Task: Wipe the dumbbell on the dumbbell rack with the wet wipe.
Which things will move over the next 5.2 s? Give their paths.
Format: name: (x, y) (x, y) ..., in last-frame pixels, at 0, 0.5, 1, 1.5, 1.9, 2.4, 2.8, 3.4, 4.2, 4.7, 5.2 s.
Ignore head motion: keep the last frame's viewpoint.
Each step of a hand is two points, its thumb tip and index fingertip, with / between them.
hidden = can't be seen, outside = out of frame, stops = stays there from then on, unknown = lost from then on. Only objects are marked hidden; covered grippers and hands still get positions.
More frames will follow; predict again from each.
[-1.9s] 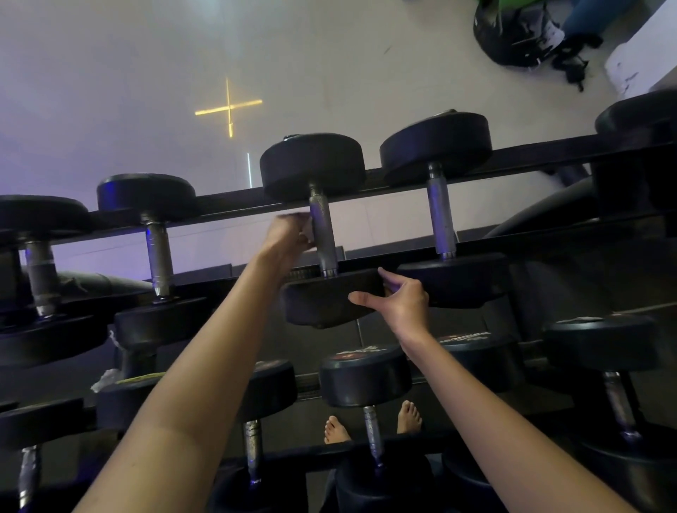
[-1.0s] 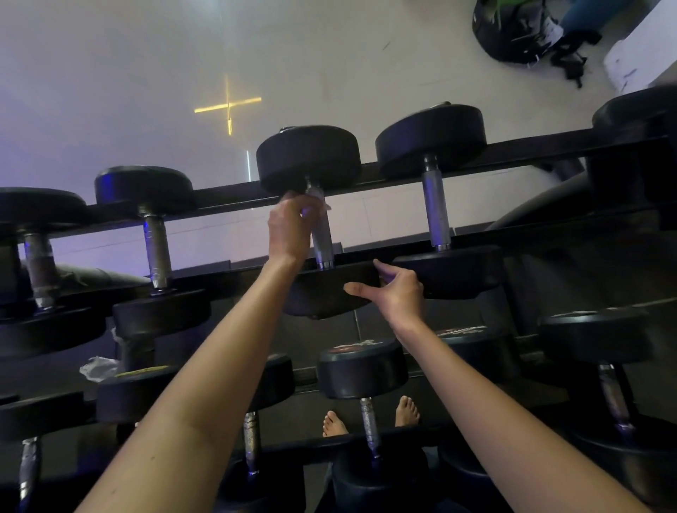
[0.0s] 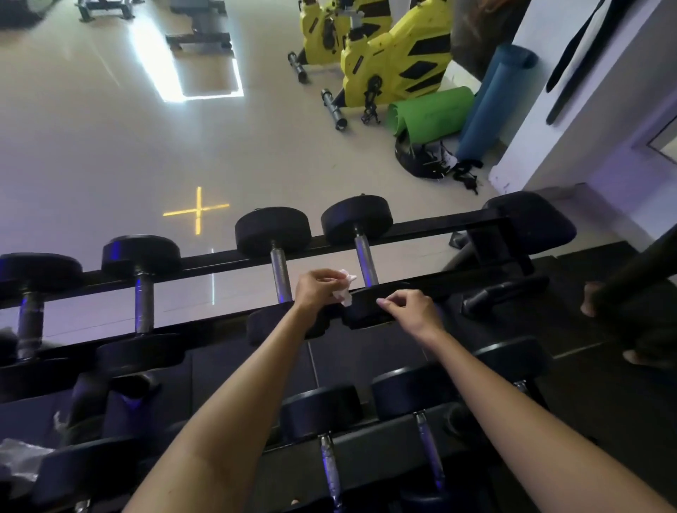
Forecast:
white wet wipe: (344, 288) (385, 272) (379, 259) (381, 271) (382, 280) (364, 282) (363, 290) (359, 288) (356, 235) stops
left hand: (348, 283)/(347, 280) (386, 268)/(384, 264) (380, 257)/(385, 254) (382, 284)/(384, 286) (381, 278)/(377, 284) (363, 285)/(362, 282) (363, 288)/(363, 286) (362, 286)/(364, 282) (352, 244)/(357, 239) (357, 243)/(361, 236) (368, 254)/(371, 249)
right hand: (377, 300)/(382, 307) (425, 284)/(424, 289) (405, 283)/(405, 286) (406, 280)/(406, 281) (416, 268)/(398, 285) stops

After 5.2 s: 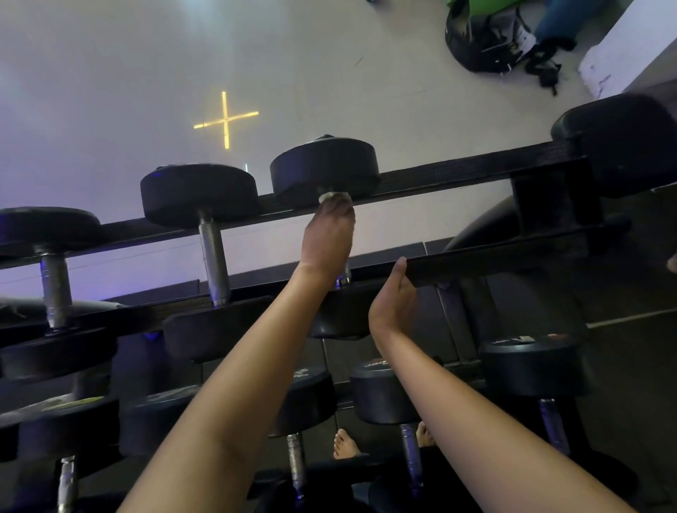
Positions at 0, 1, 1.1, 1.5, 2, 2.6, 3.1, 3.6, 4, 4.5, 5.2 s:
white wet wipe: (330, 198) (333, 220) (336, 217) (349, 222) (357, 264) (329, 223) (321, 249) (329, 245) (337, 221) (334, 202) (327, 219)
left hand: (344, 226)/(349, 218) (324, 223)/(327, 219) (326, 220)/(336, 220) (343, 230)/(347, 230) (347, 274)/(350, 271) (330, 226)/(335, 222) (325, 249)/(325, 246) (322, 239)/(341, 238) (335, 233)/(340, 221) (354, 240)/(339, 247) (326, 252)/(349, 239)

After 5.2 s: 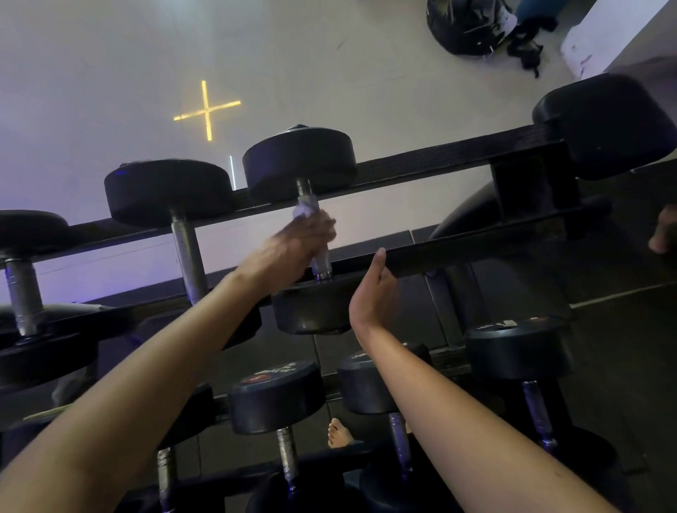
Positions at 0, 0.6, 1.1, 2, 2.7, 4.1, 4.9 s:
white wet wipe: (305, 213) (299, 227) (304, 230) outside outside outside outside
left hand: (304, 246)/(328, 232) (302, 222)/(298, 221) (300, 235)/(314, 224) outside outside outside outside
right hand: (384, 251)/(359, 268) (385, 250)/(357, 274) (386, 249)/(360, 271) outside outside outside outside

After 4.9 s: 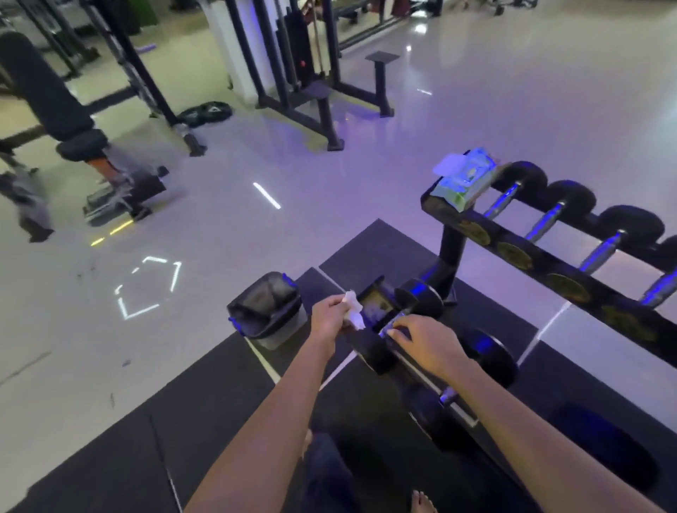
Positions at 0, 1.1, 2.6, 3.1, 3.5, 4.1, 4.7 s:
white wet wipe: (353, 310) (392, 334) (387, 314) (403, 305) (410, 307) (413, 312) (403, 307)
left hand: (351, 306)/(357, 304) (384, 335)/(380, 339) (382, 310)/(390, 312) (400, 312)/(402, 309) (405, 310)/(407, 309) (406, 314)/(409, 315) (399, 310)/(399, 307)
right hand: (389, 328)/(391, 334) (373, 356)/(386, 362) (405, 352)/(397, 368) (408, 349)/(390, 347) stops

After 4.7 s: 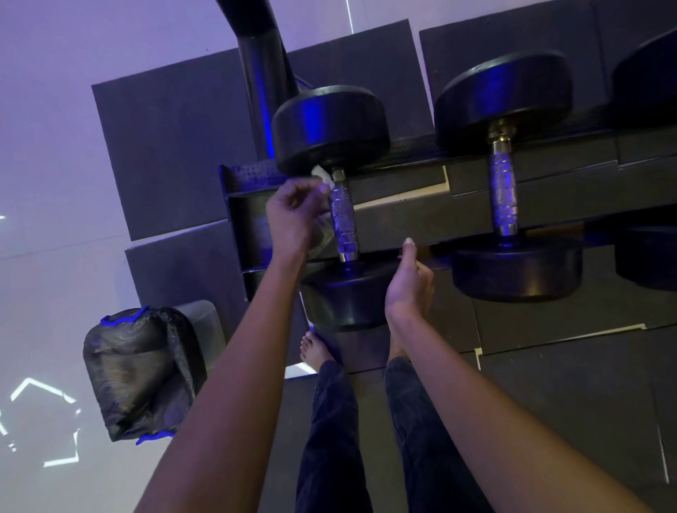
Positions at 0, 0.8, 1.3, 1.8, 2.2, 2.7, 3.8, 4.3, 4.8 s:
white wet wipe: (323, 180) (351, 174) (346, 185) (336, 205) (327, 211) (329, 222) (360, 225) (359, 232) (352, 194)
left hand: (322, 192)/(321, 189) (351, 191)/(354, 192) (348, 203)/(349, 196) (343, 217)/(339, 212) (331, 225)/(329, 218) (326, 232)/(331, 221) (358, 228)/(355, 217) (348, 230)/(354, 227) (348, 209)/(352, 200)

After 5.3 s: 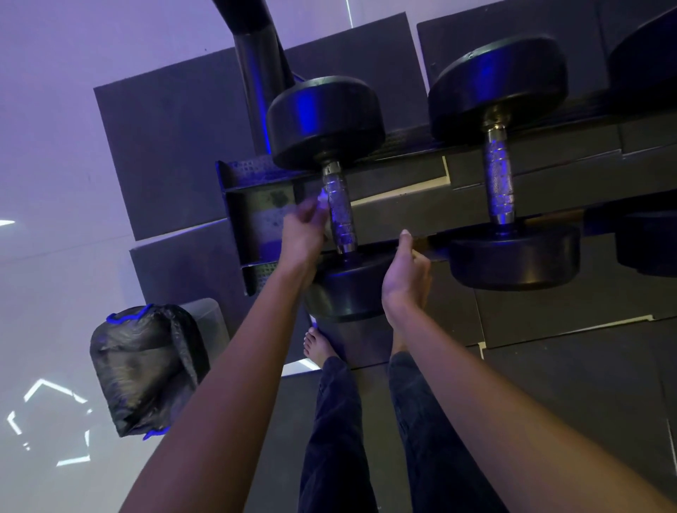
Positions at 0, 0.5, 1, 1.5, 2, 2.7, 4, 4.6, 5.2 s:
white wet wipe: (323, 204) (321, 225) (352, 207) (336, 201) (348, 226) (479, 207) (478, 211) (496, 224) (472, 129)
left hand: (325, 205)/(333, 199) (318, 211)/(331, 219) (350, 202)/(345, 204) (356, 239)/(356, 232) (352, 237)/(351, 232) (487, 199)/(484, 193) (469, 228)/(486, 211) (491, 229)/(485, 207) (471, 145)/(478, 140)
right hand: (408, 230)/(385, 258) (409, 229)/(387, 258) (409, 230)/(390, 263) (409, 231)/(388, 262) (400, 239)/(386, 250) (533, 240)/(575, 209) (544, 248)/(562, 221) (543, 250)/(566, 220) (581, 207)/(534, 228)

